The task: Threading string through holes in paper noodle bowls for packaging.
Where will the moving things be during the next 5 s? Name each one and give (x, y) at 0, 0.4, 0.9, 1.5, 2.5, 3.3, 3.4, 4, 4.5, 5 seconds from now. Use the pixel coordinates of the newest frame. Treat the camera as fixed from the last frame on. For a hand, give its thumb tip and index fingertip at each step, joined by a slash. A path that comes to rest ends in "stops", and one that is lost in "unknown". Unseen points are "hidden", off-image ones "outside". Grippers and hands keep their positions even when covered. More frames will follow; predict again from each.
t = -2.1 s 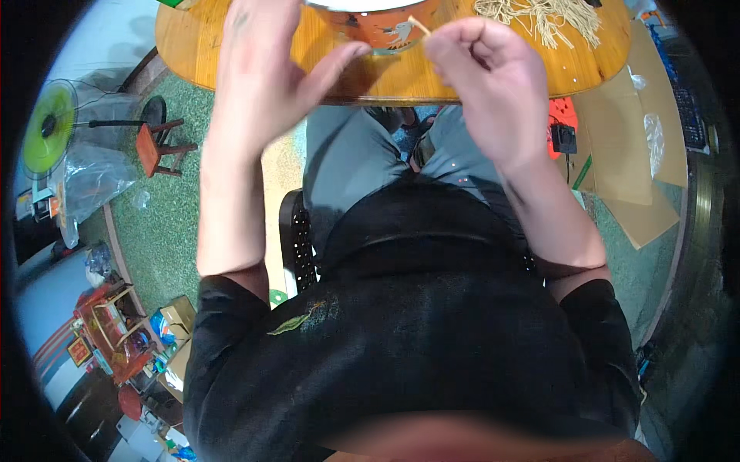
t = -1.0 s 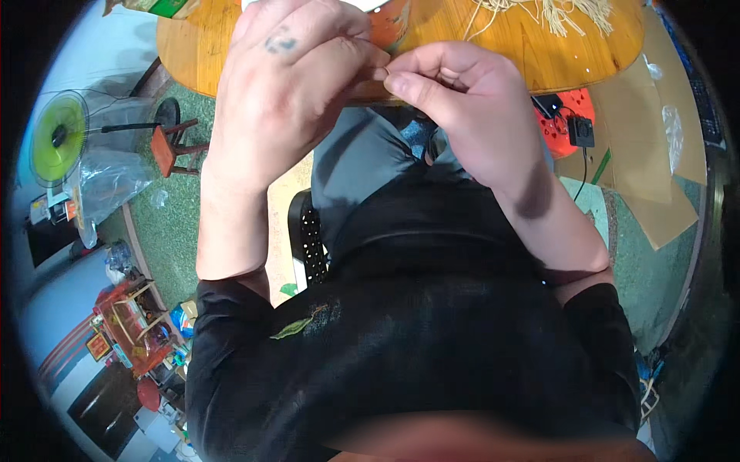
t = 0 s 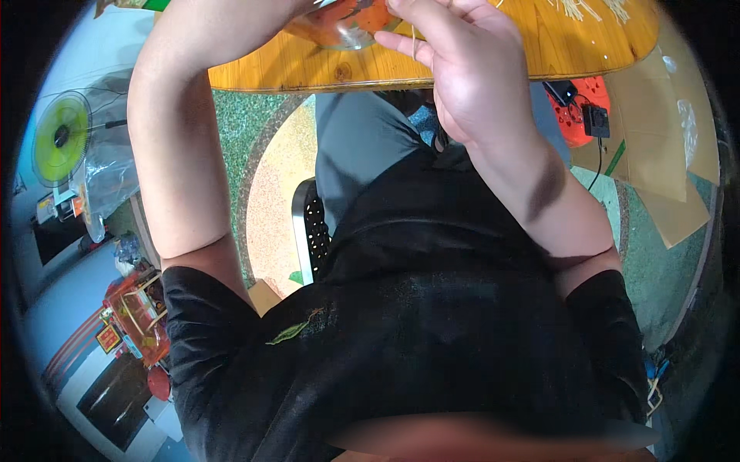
orange paper noodle bowl with white interior: (347, 18) (343, 17) (335, 5) outside outside outside outside outside stops
piece of beige string: (414, 39) (411, 38) (396, 25) (373, 9) outside outside outside outside outside outside
right hand: outside/(391, 5) outside/(383, 2) outside/(377, 4) (402, 28)/(407, 24) outside outside outside outside outside outside

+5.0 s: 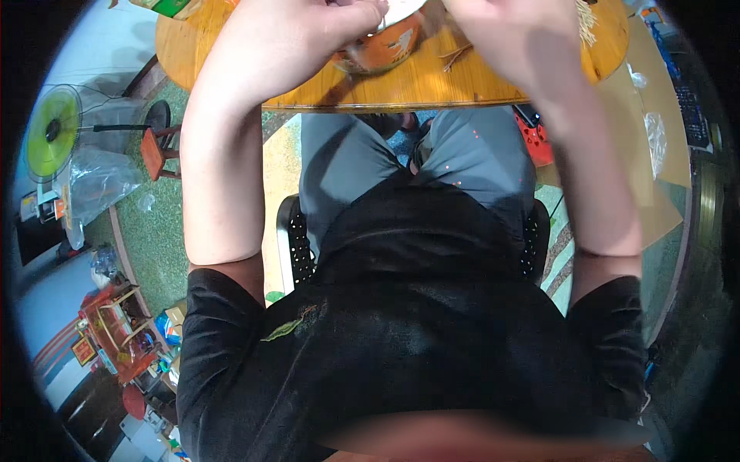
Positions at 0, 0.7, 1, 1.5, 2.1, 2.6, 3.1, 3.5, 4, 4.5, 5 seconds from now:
orange paper noodle bowl with white interior: (382, 29) (382, 32) (378, 33) (368, 40) (379, 38) (378, 42) (370, 34) (376, 39) (361, 56) (341, 62) (356, 47)
piece of beige string: (385, 18) (403, 12) (400, 15) (395, 18) (390, 23) (393, 24) (369, 25) (371, 43) (369, 34) (367, 26) (365, 18)
left hand: (418, 2)/(409, 15) (398, 3)/(391, 11) (397, 2)/(391, 9) (394, 2)/(387, 3) (386, 20)/(383, 11) (384, 23)/(380, 17) (349, 30)/(335, 21) (389, 49)/(390, 47) (368, 24)/outside (371, 8)/outside outside
right hand: outside (418, 25)/(425, 7) (409, 23)/(414, 3) (405, 22)/(411, 18) (407, 15)/(399, 24) (412, 20)/(409, 18) (414, 12)/(412, 13) outside (385, 13)/(383, 0) (365, 55)/(362, 47) (376, 24)/(370, 37)

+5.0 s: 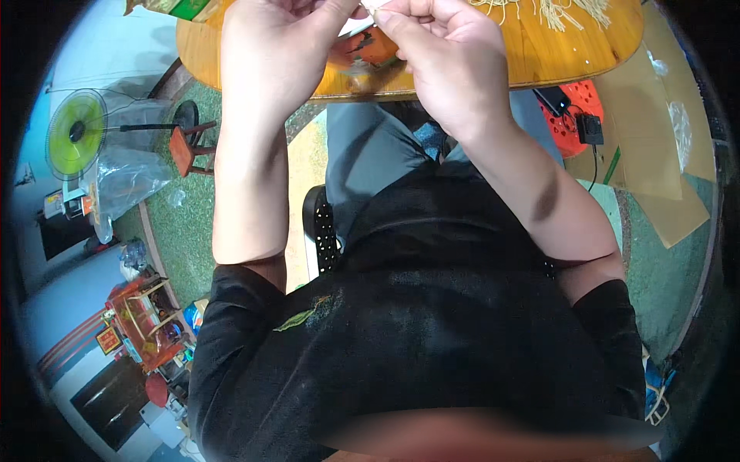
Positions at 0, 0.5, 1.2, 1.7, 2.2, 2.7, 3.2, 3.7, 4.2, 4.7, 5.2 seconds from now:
orange paper noodle bowl with white interior: (364, 35) (367, 34) (366, 34) (360, 36) (374, 36) (370, 35) (373, 31) (364, 20) (391, 8) outside outside
piece of beige string: (370, 7) (376, 6) (368, 3) (386, 5) (388, 7) (390, 9) outside outside (420, 25) (445, 17) (450, 24)
left hand: outside outside (358, 3)/outside (378, 1)/outside (388, 4)/outside (382, 2)/outside outside outside outside (382, 11)/outside (412, 24)/(410, 12)
right hand: (381, 12)/(378, 24) outside/(381, 14) (387, 2)/(378, 14) (391, 5)/(383, 13) outside/(390, 9) (404, 8)/(403, 9) (404, 2)/outside (414, 6)/outside (445, 42)/(450, 36) (451, 29)/(460, 20) (484, 28)/outside

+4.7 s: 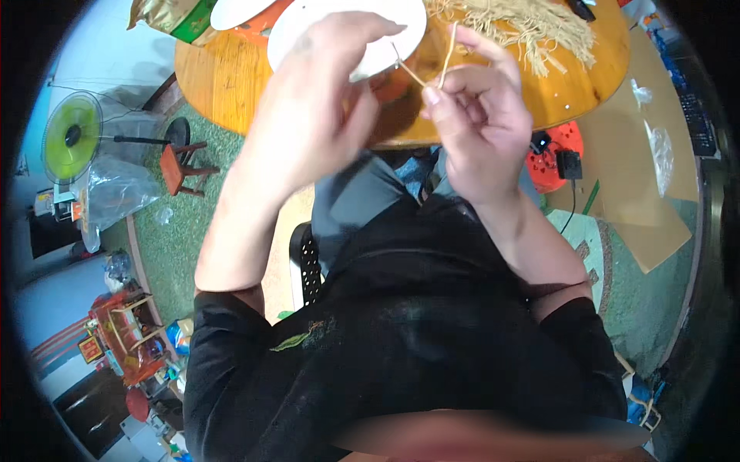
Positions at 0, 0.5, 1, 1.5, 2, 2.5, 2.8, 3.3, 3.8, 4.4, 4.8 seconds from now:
orange paper noodle bowl with white interior: (364, 29) (370, 22) (384, 30) (308, 43) (293, 33) (313, 12) (328, 49) (323, 48) (323, 48) (364, 78) (355, 88)
piece of beige string: (425, 83) (430, 94) (422, 100) (444, 58) (438, 66) outside (536, 42) (447, 52) (423, 80) (402, 82) (395, 83)
left hand: (368, 75)/(395, 39) (395, 87)/(394, 76) (403, 107)/(391, 102) (269, 92)/(275, 84) (363, 111)/(324, 65) (334, 58)/(337, 29) (272, 102)/(287, 69) (424, 106)/(411, 64) (403, 134)/(405, 123) (351, 59)/(357, 50) (369, 72)/(367, 64)
right hand: (431, 95)/(440, 87) (460, 99)/(480, 55) (448, 107)/(447, 96) (555, 63)/(558, 59) (538, 42)/(516, 40) (551, 5)/outside (539, 10)/outside (459, 57)/(461, 41) (418, 154)/(425, 117) (418, 100)/(428, 98) (409, 98)/(422, 96)

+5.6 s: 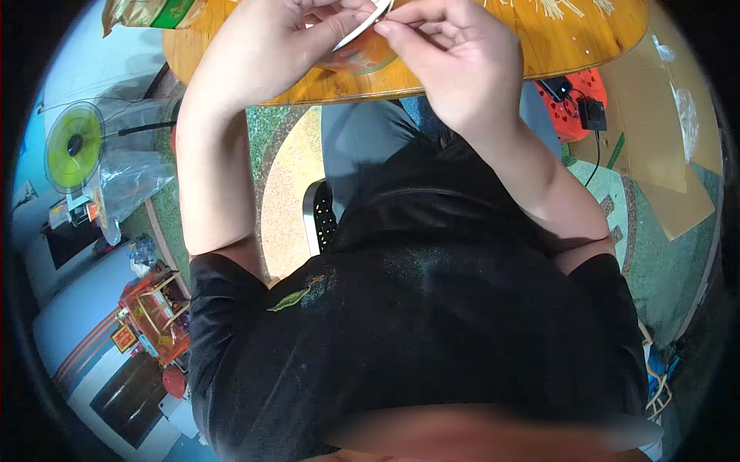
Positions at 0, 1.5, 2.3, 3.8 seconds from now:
orange paper noodle bowl with white interior: (356, 35) (371, 26) (343, 19) (394, 36)
piece of beige string: (386, 12) (412, 31) (403, 9) hidden
left hand: (361, 21)/(370, 18) (384, 20)/(379, 26) (382, 25)/(386, 6) (401, 13)/outside
right hand: (388, 26)/(401, 21) (452, 32)/(479, 20) (426, 20)/(445, 1) (414, 13)/outside

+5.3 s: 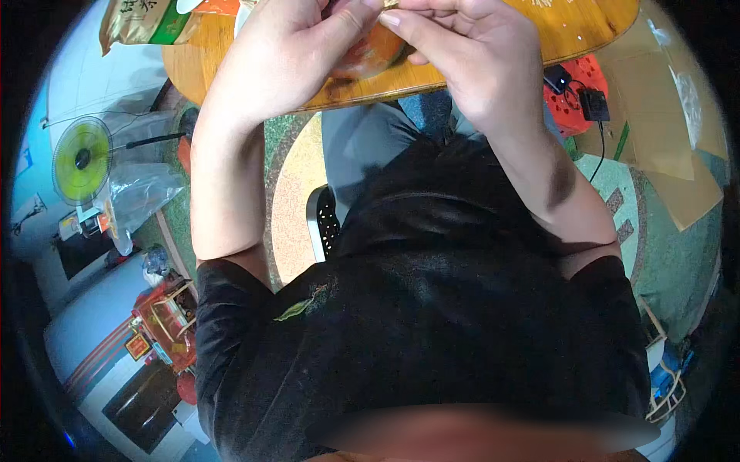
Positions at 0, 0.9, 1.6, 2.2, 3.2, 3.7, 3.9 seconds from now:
orange paper noodle bowl with white interior: (364, 44) (368, 29) (363, 28) (349, 41) (383, 61) (382, 70) (395, 65)
piece of beige string: (387, 5) (389, 31) outside hidden (436, 16) (424, 27) (430, 22)
left hand: outside/(380, 12) outside/(356, 5) outside outside (425, 29)/outside (430, 33)/outside (426, 35)/outside
right hand: (397, 15)/(402, 12) (413, 40)/(424, 13) (398, 7)/(390, 10) (391, 5)/(382, 8) (439, 19)/(429, 20) (446, 34)/(447, 33) (448, 32)/(450, 25)

